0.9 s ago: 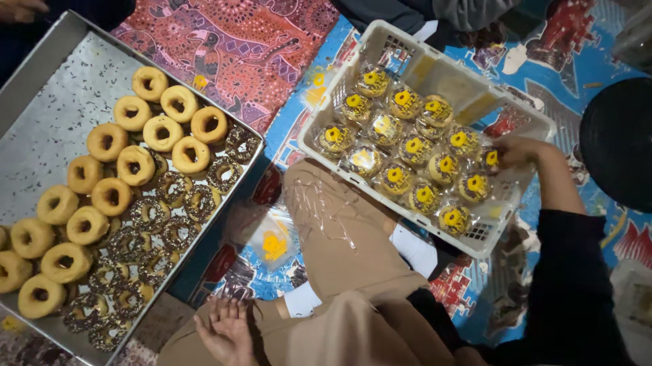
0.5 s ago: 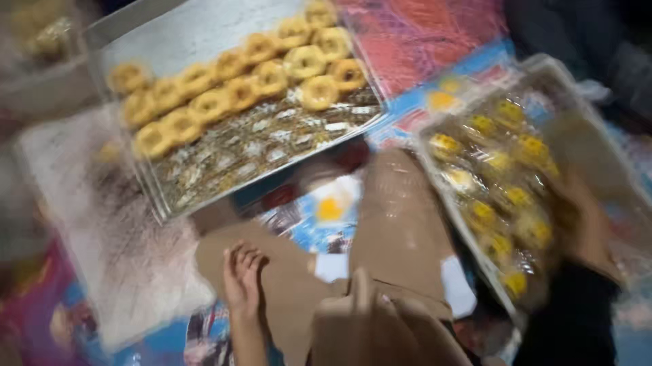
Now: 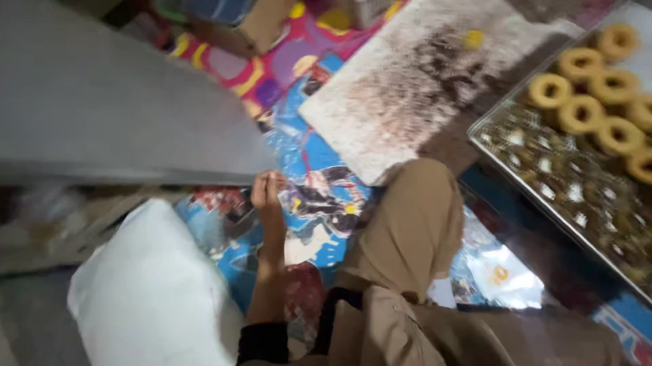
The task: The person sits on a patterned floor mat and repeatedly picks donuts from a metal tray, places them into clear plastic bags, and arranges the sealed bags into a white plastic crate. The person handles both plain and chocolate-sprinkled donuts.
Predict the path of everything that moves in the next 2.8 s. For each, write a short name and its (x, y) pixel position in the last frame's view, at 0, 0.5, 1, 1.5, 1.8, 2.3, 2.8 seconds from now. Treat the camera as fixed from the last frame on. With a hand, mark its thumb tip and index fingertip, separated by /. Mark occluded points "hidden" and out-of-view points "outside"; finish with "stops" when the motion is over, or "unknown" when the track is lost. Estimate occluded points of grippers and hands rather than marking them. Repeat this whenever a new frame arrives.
large gray metal tray: (122, 112) (129, 106) (195, 59) (192, 50) (166, 69) stops
white plastic mesh crate lid: hidden hidden (95, 109) (95, 109) (95, 109) (129, 140) (127, 158)
left hand: (270, 177)/(274, 176) (209, 114)/(198, 119) (202, 48)/(162, 53) (144, 29)/(107, 54) (158, 101)/(131, 97) (138, 148)/(122, 149) (115, 192)/(112, 204)
right hand: (564, 281)/(571, 279) (535, 252)/(542, 245) (478, 195)/(480, 192) (528, 250)/(523, 238) (509, 246)/(500, 234) (501, 252)/(499, 241) (490, 236)/(490, 229)

